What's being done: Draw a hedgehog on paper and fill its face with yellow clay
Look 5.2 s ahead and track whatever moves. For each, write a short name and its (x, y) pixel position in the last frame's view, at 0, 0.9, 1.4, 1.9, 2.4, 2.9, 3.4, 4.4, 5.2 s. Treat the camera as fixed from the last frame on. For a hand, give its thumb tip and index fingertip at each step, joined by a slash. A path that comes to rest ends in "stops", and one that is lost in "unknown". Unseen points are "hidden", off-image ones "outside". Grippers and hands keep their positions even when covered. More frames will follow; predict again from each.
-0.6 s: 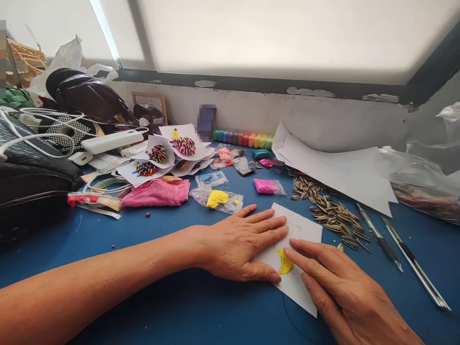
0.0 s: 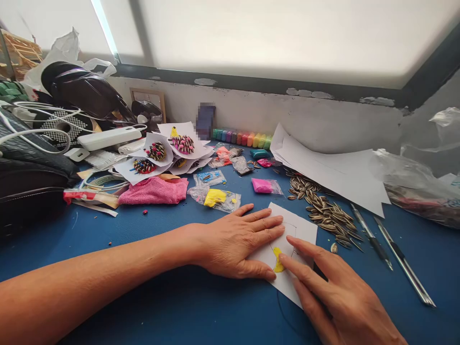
right hand: (299, 281)/(281, 256) (292, 280)/(276, 251) (293, 276)/(278, 249) (297, 277)/(280, 253) (298, 278)/(284, 256) (298, 276)/(283, 251) (295, 279)/(279, 250) (296, 283)/(276, 263) (291, 289)/(273, 274)

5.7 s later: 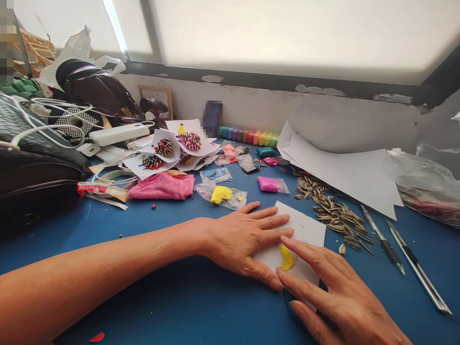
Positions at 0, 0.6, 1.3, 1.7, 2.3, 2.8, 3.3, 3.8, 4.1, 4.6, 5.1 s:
white paper with hedgehog drawing: (295, 249) (290, 243) (290, 242) (291, 242) (291, 241) (291, 242) (290, 241) (291, 242) (290, 244) (293, 249) (293, 254)
flattened piece of yellow clay: (287, 258) (289, 252) (287, 251) (287, 251) (287, 252) (287, 252) (287, 252) (288, 251) (287, 251) (279, 253) (279, 253)
left hand: (284, 291)/(297, 233) (289, 288)/(292, 224) stops
right hand: (295, 294)/(277, 273) (314, 271)/(298, 247) (312, 281)/(293, 258) (301, 288)/(282, 265) (311, 286)/(289, 263) (300, 286)/(279, 265) (301, 289)/(282, 265) (294, 291)/(279, 256) (297, 288)/(285, 251) (323, 267)/(308, 230) (320, 261)/(310, 236)

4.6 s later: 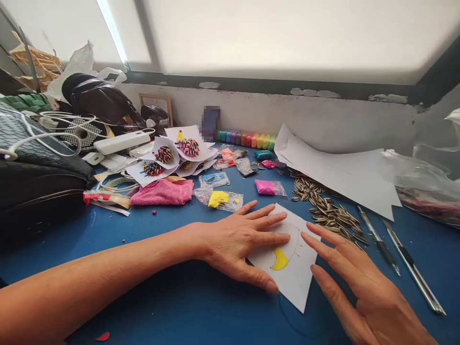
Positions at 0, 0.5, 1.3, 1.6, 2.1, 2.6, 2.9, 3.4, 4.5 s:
flattened piece of yellow clay: (280, 260) (280, 260) (280, 260) (280, 260) (280, 260) (280, 260) (280, 260) (280, 260) (268, 250)
left hand: (278, 293)/(294, 240) (269, 242)/(263, 232) (269, 230)/(275, 221) (276, 228)/(281, 225) (284, 258)/(285, 226) (280, 289)/(302, 223) (266, 286)/(284, 227) (267, 288)/(285, 228) (269, 285)/(277, 218)
right hand: (315, 269)/(301, 234) (313, 263)/(305, 239) (318, 253)/(311, 232) (324, 250)/(316, 230) (326, 255)/(312, 235) (322, 264)/(308, 248) (324, 266)/(310, 249) (305, 273)/(291, 255) (284, 272)/(271, 248)

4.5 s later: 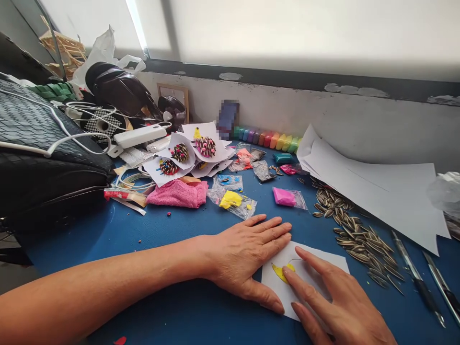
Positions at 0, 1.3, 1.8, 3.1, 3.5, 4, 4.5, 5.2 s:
right hand: (301, 301)/(287, 271) (317, 297)/(303, 277) (309, 297)/(305, 299) (306, 274)/(299, 275) (309, 284)/(297, 277) (311, 287)/(294, 274) (313, 285)/(294, 278) (313, 287)/(299, 277)

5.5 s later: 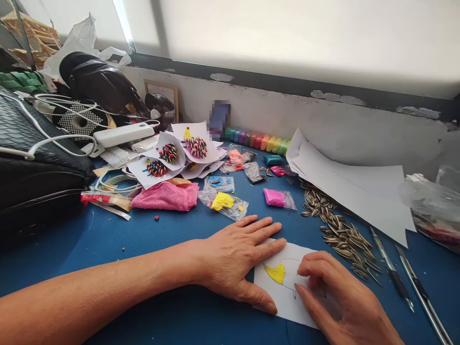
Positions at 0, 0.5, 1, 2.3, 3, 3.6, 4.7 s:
white paper with hedgehog drawing: (294, 281) (295, 282) (295, 280) (296, 280) (296, 281) (298, 274) (303, 277)
left hand: (278, 320)/(290, 242) (277, 318)/(291, 243) (277, 311)/(290, 238) (274, 305)/(288, 239) (276, 308)/(288, 238) (288, 302)/(282, 234) (265, 243)/(259, 246)
right hand: (302, 282)/(301, 279) (295, 285)/(287, 274) (281, 288)/(270, 269) (278, 286)/(265, 268) (276, 289)/(262, 263) (327, 263)/(317, 243) (351, 257)/(339, 241)

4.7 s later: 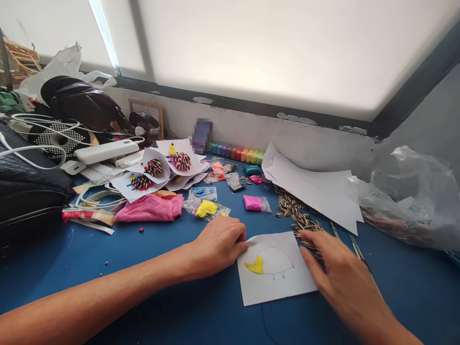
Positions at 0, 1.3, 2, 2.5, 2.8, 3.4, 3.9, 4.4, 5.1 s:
white paper with hedgehog drawing: (275, 266) (274, 262) (269, 253) stops
flattened piece of yellow clay: (256, 265) (256, 265) (271, 266) stops
left hand: (244, 242)/(239, 245) (257, 270)/(268, 246) (254, 267)/(267, 244) stops

